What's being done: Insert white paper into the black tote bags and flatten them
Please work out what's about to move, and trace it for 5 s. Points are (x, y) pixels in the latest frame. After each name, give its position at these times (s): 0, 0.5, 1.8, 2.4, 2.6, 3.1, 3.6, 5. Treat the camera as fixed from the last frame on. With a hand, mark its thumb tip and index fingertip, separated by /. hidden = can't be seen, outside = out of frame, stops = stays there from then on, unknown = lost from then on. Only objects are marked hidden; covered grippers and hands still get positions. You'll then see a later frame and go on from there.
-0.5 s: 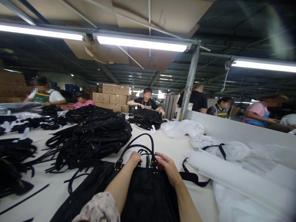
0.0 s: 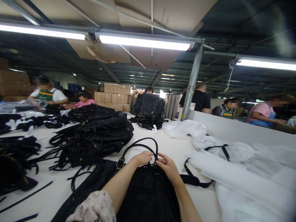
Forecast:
black tote bag: (139, 196) (133, 190) (140, 189) (137, 202) (138, 201) (132, 203) (126, 196) (126, 201)
white tape strip: hidden hidden hidden hidden hidden (265, 181) (130, 212) (146, 198)
right hand: (156, 161)/(156, 155) (151, 164)/(147, 162) (150, 164)/(147, 164) outside outside (279, 204)/(293, 218) (139, 207)/(140, 190) (141, 199)/(137, 198)

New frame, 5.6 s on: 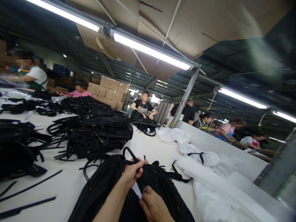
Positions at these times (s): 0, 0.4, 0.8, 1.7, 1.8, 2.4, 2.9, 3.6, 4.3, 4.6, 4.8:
black tote bag: (132, 192) (131, 192) (131, 190) (135, 183) (136, 182) (140, 183) (142, 185) stops
white tape strip: (138, 191) (140, 200) (139, 194) (145, 181) (146, 181) (148, 184) (150, 177) (150, 166) (150, 170) stops
left hand: (145, 161)/(141, 161) (144, 160)/(139, 160) (143, 161)/(139, 161) (147, 163)/(145, 167) (151, 170)/(147, 175) (148, 166)/(151, 166) (149, 167)/(153, 169) (150, 165)/(151, 170) (147, 166)/(151, 167) (146, 167)/(151, 169) (147, 165)/(152, 171)
right hand: (144, 203)/(141, 203) (143, 202)/(142, 195) (145, 203)/(141, 188) (146, 162)/(143, 168) (148, 161)/(145, 170) (151, 162)/(148, 173) (153, 169)/(151, 170) (158, 163)/(153, 169) (154, 163)/(151, 172) (156, 162)/(152, 166) (156, 162)/(151, 167)

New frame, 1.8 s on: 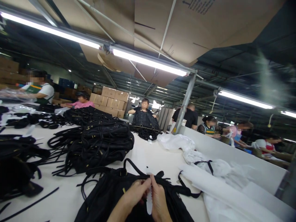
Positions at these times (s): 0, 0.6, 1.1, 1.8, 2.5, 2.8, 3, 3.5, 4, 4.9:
black tote bag: (136, 200) (141, 202) (144, 205) (144, 204) (144, 204) (143, 204) (143, 205) (144, 207) (142, 205) (134, 196)
white tape strip: (149, 199) (152, 201) (153, 192) (152, 180) (152, 184) (152, 182) (152, 184) (155, 177) (151, 165) (148, 152)
left hand: (153, 185)/(150, 191) (150, 180)/(154, 180) (151, 181)/(156, 183) (152, 179)/(153, 184) (149, 180)/(153, 182) (147, 181)/(153, 184) (149, 179)/(154, 186) (153, 181)/(158, 185) (146, 177)/(152, 169) (137, 195)/(136, 185)
right hand: (149, 175)/(147, 184) (152, 175)/(151, 189) (154, 184)/(153, 185) (159, 177)/(155, 184) (155, 177)/(153, 188) (158, 175)/(154, 180) (158, 175)/(153, 181) (164, 175)/(160, 178) (169, 178)/(166, 177) (143, 158)/(144, 159)

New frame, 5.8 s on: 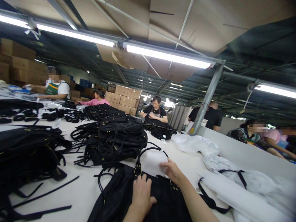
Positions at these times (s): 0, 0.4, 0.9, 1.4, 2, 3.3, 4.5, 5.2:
black tote bag: (150, 200) (150, 200) (150, 200) (150, 200) (150, 200) outside outside outside
white paper sheet: (154, 163) outside outside outside (180, 189) stops
left hand: (154, 201)/(151, 185) (142, 202)/(147, 177) outside outside unknown
right hand: (159, 161)/(158, 162) outside outside outside unknown

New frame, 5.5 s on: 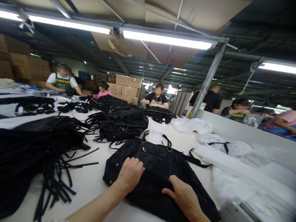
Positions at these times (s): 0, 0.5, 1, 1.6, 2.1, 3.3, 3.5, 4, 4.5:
left hand: (143, 168)/(141, 170) (137, 165)/(133, 167) (139, 176)/(145, 172) (140, 180)/(141, 187) (139, 179)/(141, 187) (140, 189)/(151, 190) (140, 189)/(151, 190) (162, 193)/(156, 190) (171, 206)/(182, 195)
right hand: (162, 187)/(170, 185) (162, 183)/(168, 182) (177, 203)/(172, 183) (201, 207)/(187, 197) (210, 205)/(201, 204) (198, 216)/(174, 193) (185, 210)/(172, 196) outside/(173, 204) outside/(190, 192)

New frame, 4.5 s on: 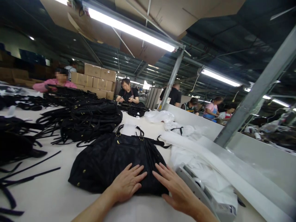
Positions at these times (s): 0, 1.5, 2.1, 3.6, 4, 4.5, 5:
left hand: (139, 187)/(148, 175) (139, 184)/(147, 174) (138, 186)/(147, 175) (150, 188)/(155, 180) (149, 189)/(153, 181) (149, 192)/(152, 178) (120, 200)/(125, 180)
right hand: (167, 192)/(153, 170) (166, 184)/(163, 177) (163, 185)/(162, 182) (162, 180)/(155, 173) (148, 176)/(147, 161) (146, 177)/(146, 161) unknown

